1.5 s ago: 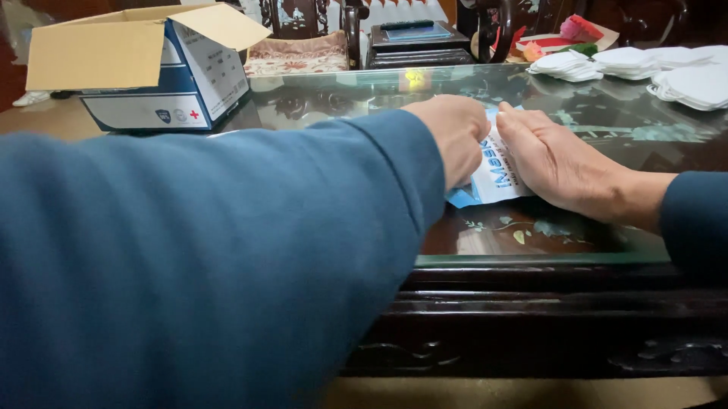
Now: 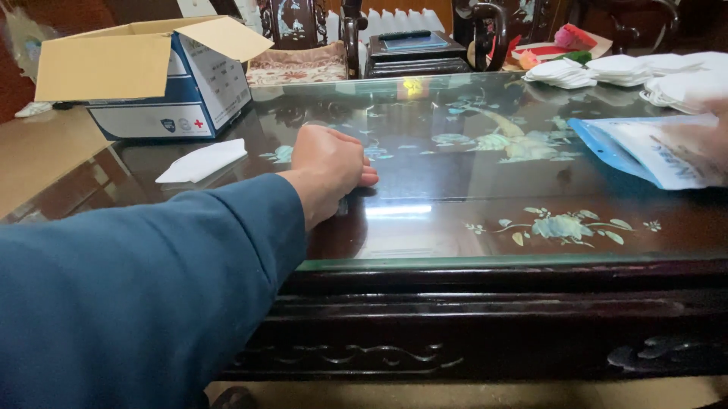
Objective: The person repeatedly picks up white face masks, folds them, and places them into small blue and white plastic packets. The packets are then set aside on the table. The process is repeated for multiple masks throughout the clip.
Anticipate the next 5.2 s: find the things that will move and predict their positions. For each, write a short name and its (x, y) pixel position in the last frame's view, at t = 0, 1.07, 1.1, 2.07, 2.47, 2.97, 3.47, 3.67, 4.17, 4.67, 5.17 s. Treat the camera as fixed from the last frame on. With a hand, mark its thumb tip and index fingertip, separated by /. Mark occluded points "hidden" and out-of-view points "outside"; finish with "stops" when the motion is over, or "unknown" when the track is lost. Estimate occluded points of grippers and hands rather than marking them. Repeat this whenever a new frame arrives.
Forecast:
blue and white plastic packet: hidden (664, 160) (664, 160) (664, 160) (664, 160) (664, 160) (664, 160) (664, 160) (664, 160) (618, 144) (566, 169)
white face mask: (205, 162) (206, 152) (206, 150) (414, 99) (441, 110) (434, 120) (427, 107) (442, 117) (441, 151) (433, 148) (453, 147)
left hand: (354, 148)/(360, 148) (209, 174)/(151, 171) (209, 175)/(154, 170) (402, 119)/(395, 129) (419, 111)/(426, 129) (430, 151)/(440, 155) (423, 156)/(437, 147) (424, 157)/(434, 147) (422, 145)/(418, 139) (417, 148)/(415, 138) (435, 144)/(441, 133)

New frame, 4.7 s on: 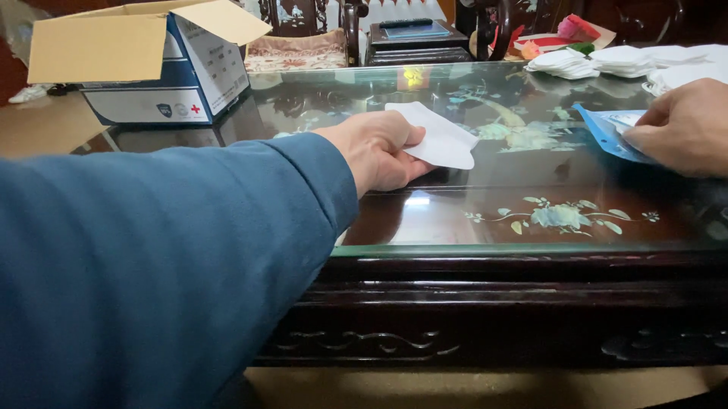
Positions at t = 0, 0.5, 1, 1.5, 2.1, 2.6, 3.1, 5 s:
blue and white plastic packet: (623, 133) (578, 147) (488, 148) (502, 159) (499, 157) (496, 149) (403, 60) hidden
white face mask: (437, 135) (458, 133) hidden hidden hidden hidden hidden hidden
left hand: (421, 135)/(418, 126) (439, 131)/(444, 120) (442, 56)/(482, 101) (452, 174)/(468, 138) (412, 174)/(429, 173) (463, 148)/(432, 135) (380, 67)/(377, 72) (324, 155)/(334, 151)
right hand: (621, 132)/(638, 136) (492, 112)/(494, 149) (484, 106)/(487, 143) (498, 108)/(481, 114) (498, 116)/(481, 128) (475, 131)/(492, 121) (608, 141)/(621, 107) unknown

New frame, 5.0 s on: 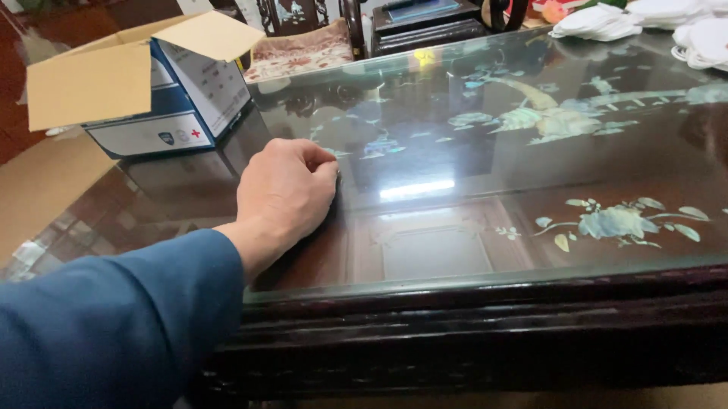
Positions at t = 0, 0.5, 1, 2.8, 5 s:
stack of white face masks: (705, 41) (626, 45) (331, 106) (234, 159) (234, 159)
white face mask: hidden hidden hidden (459, 138) (451, 164)
left hand: (329, 165)/(339, 161) (346, 139)/(333, 138) (303, 122)/(311, 125) (443, 151)/(451, 159) (430, 154)/(422, 153)

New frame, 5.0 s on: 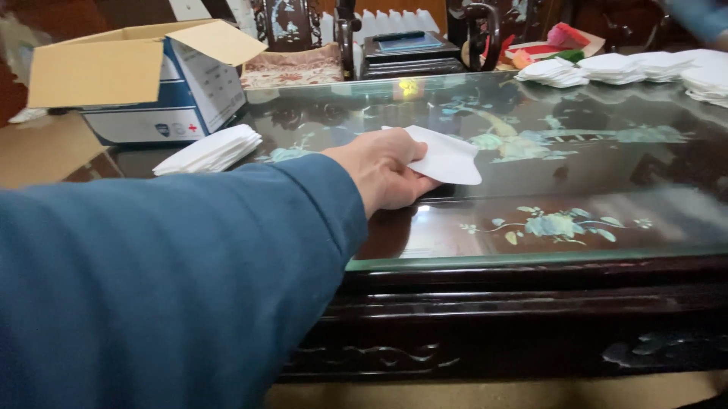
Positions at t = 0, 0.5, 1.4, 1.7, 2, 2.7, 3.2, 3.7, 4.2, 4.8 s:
blue and white plastic packet: (700, 17) (568, 141) (466, 174) (478, 171) (487, 181) (482, 180) (502, 154) (619, 145) (614, 145) (629, 131)
white face mask: hidden hidden hidden hidden hidden hidden hidden hidden (211, 140) (246, 35)
left hand: (420, 146)/(413, 146) (425, 150)/(423, 146) (417, 138)/(437, 146) (493, 126)/(519, 132) (498, 142)/(507, 157) (462, 179)/(461, 173) (360, 156)/(382, 164) (199, 139)/(183, 139) (192, 166)/(151, 160) (233, 49)/(202, 32)
right hand: (649, 91)/(663, 101) (558, 146)/(581, 153) (468, 130)/(473, 157) (479, 131)/(465, 162) (485, 128)/(475, 164) (473, 134)/(453, 160) (476, 154)/(487, 141) (605, 139)/(618, 132) (601, 139)/(620, 129) (630, 63)/(632, 67)

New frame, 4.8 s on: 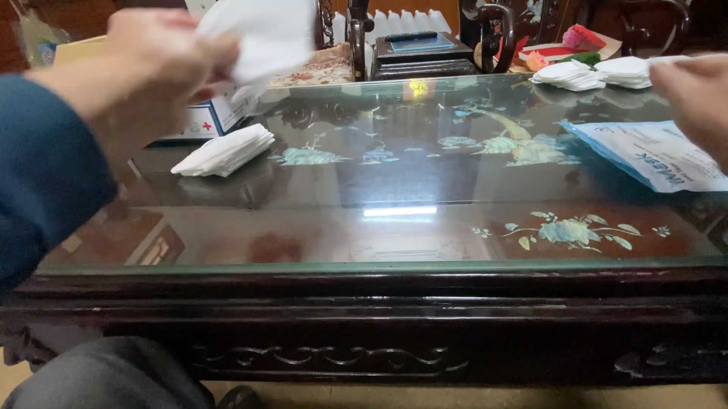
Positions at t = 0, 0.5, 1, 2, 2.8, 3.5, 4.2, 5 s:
blue and white plastic packet: (651, 153) (651, 153) (651, 153) (651, 153) (499, 115) (492, 158) (503, 168) (501, 154)
white face mask: (259, 34) (475, 121) (468, 137) (443, 154) (466, 152) hidden hidden hidden
left hand: (246, 47)/(216, 31) (459, 131)/(468, 139) (443, 150)/(452, 153) (432, 147)/(434, 144) (455, 144)/(455, 142) (467, 177)/(466, 170) (409, 171)/(442, 188) (401, 132)/(420, 151)
right hand: (648, 64)/(650, 68) (468, 131)/(467, 136) (470, 140)/(465, 151) (574, 94)/(594, 90) (503, 129)/(503, 151) (491, 127)/(475, 144) (496, 138)/(481, 139) (475, 154)/(470, 145)

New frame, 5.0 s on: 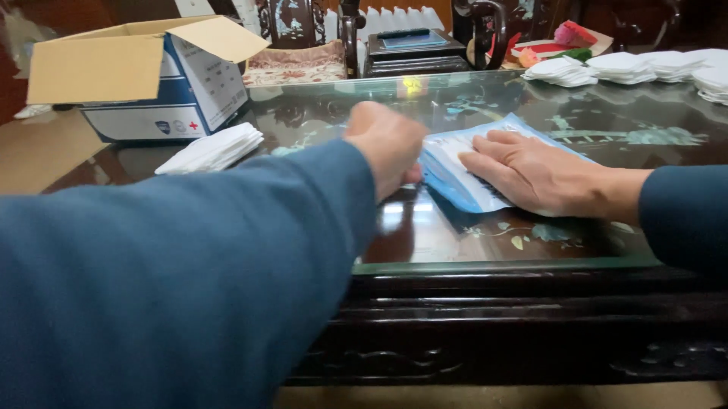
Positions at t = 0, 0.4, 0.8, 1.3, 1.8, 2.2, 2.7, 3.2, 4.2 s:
blue and white plastic packet: (491, 165) (557, 146) (633, 145) (631, 145) (659, 142) (659, 142) (659, 142) (659, 142) (611, 144)
white face mask: hidden hidden hidden (214, 139) (290, 24) (448, 111) (452, 137) (460, 129) (446, 155)
left hand: (391, 134)/(411, 153) (366, 160)/(378, 154) (260, 124)/(269, 116) (202, 167)/(157, 162) (265, 43)/(253, 48) (440, 120)/(440, 119) (434, 146)/(443, 147) (440, 151)/(453, 145) (420, 154)/(426, 145)
right hand: (467, 157)/(462, 147) (549, 144)/(573, 176) (626, 137)/(632, 129) (621, 139)/(634, 129) (570, 35)/(586, 43) (460, 132)/(458, 136) (460, 138)/(456, 146) (485, 106)/(454, 132) (584, 143)/(631, 136)

